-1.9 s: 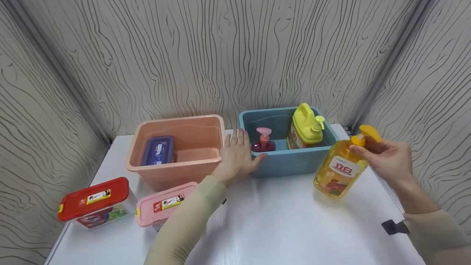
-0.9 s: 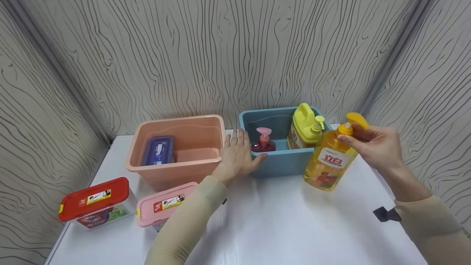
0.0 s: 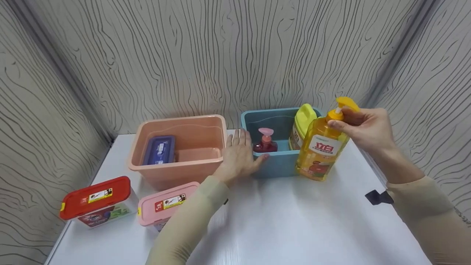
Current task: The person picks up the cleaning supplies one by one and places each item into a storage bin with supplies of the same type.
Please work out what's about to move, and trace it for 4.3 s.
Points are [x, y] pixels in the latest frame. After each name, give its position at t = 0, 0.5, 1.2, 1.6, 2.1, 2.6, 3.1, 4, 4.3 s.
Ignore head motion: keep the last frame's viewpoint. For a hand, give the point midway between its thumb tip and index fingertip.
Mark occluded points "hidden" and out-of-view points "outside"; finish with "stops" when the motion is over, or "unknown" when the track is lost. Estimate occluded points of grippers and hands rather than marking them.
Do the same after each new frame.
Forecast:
orange dish soap pump bottle: [323, 148] [319, 141] [315, 128] [308, 121] [301, 117] [300, 118] [302, 118] [299, 126] [299, 127]
right hand: [338, 123] [334, 114] [331, 98] [324, 92] [315, 88] [312, 90] [314, 91] [310, 103] [309, 105]

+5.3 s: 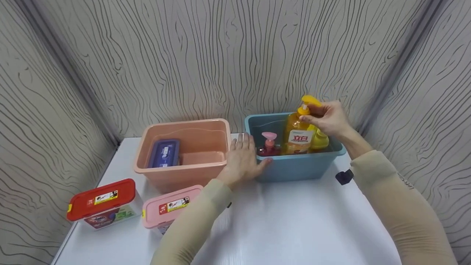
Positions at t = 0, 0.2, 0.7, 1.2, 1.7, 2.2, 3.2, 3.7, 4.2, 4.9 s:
orange dish soap pump bottle: [299, 136] [298, 138] [297, 139] [297, 140] stops
right hand: [307, 119] [306, 121] [304, 125] [303, 128] [302, 130] [301, 133] [299, 140] [299, 140] [306, 144] [304, 153]

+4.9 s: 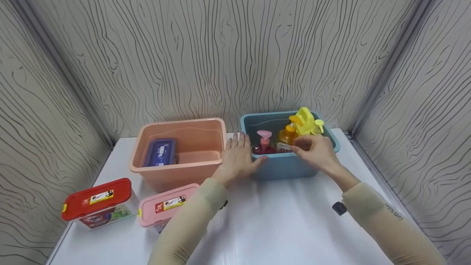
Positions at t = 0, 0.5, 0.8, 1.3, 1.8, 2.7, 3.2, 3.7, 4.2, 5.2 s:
pink-lidded laundry pod box: [167, 210] [167, 210] [167, 210] [167, 210] [167, 210] [167, 210] [167, 210] [167, 210] [181, 202] [189, 200]
left hand: [262, 152] [260, 155] [258, 159] [247, 161] [233, 165] [209, 177] [203, 190] [195, 208] [193, 212] [208, 205]
right hand: [298, 151] [289, 156] [281, 157] [264, 166] [254, 168] [238, 165] [235, 164] [235, 166] [235, 168] unknown

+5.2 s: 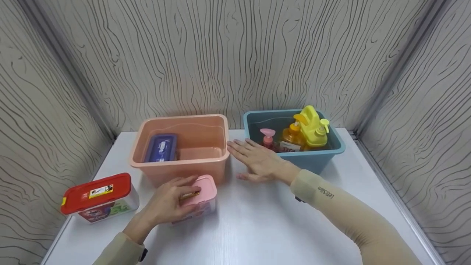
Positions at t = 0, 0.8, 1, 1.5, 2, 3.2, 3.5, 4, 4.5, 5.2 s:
pink-lidded laundry pod box: [188, 202] [188, 200] [188, 200] [188, 201] [187, 197] [185, 163] [184, 145] [185, 132] [191, 128] [191, 129]
left hand: [208, 203] [200, 206] [200, 206] [201, 206] [198, 201] [192, 165] [190, 147] [192, 132] [199, 128] [201, 131]

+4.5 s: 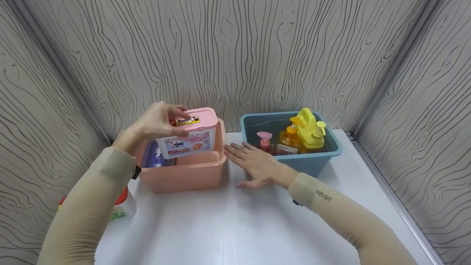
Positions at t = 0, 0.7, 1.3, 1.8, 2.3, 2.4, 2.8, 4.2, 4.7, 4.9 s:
pink-lidded laundry pod box: [186, 133] [187, 134] [190, 134] [192, 136] [197, 134] [197, 134] [198, 136] [197, 145] stops
left hand: [195, 133] [197, 135] [201, 137] [203, 139] [208, 138] [208, 138] [207, 141] [205, 147] [206, 150] [207, 146]

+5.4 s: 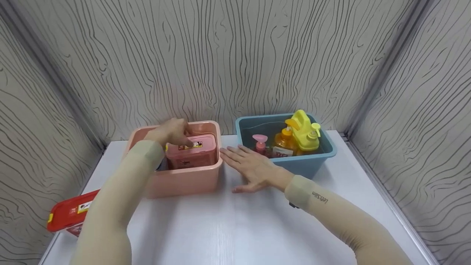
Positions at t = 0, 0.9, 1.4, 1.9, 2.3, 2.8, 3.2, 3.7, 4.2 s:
left hand: [198, 146] [197, 150] [192, 151] [183, 157] [174, 159] [160, 166] [153, 169] [142, 174] [128, 178]

